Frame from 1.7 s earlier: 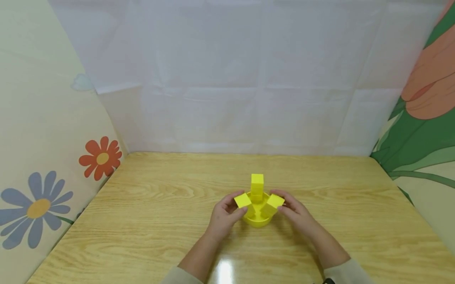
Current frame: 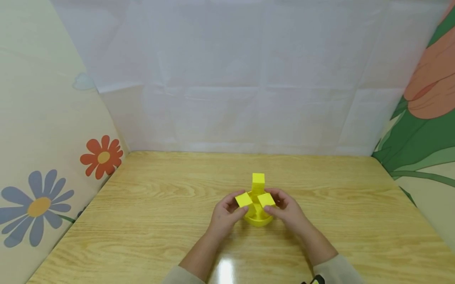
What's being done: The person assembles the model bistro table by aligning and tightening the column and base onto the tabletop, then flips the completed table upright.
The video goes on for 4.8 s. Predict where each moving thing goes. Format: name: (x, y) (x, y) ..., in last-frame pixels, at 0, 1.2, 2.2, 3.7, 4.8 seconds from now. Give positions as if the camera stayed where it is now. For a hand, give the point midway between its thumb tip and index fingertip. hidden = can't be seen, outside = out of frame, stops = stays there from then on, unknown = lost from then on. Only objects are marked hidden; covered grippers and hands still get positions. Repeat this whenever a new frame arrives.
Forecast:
right hand: (249, 196) (250, 192) (260, 192) (263, 199) (257, 198)

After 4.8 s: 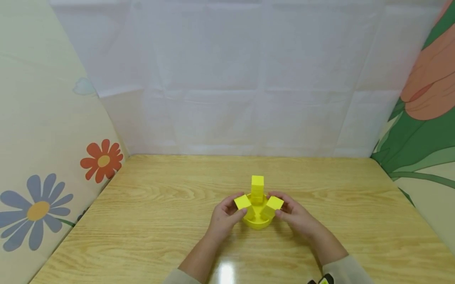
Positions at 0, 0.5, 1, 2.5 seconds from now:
yellow round model table: (257, 215) (257, 215) (258, 215) (247, 196)
right hand: (256, 200) (254, 203) (254, 205) (262, 192)

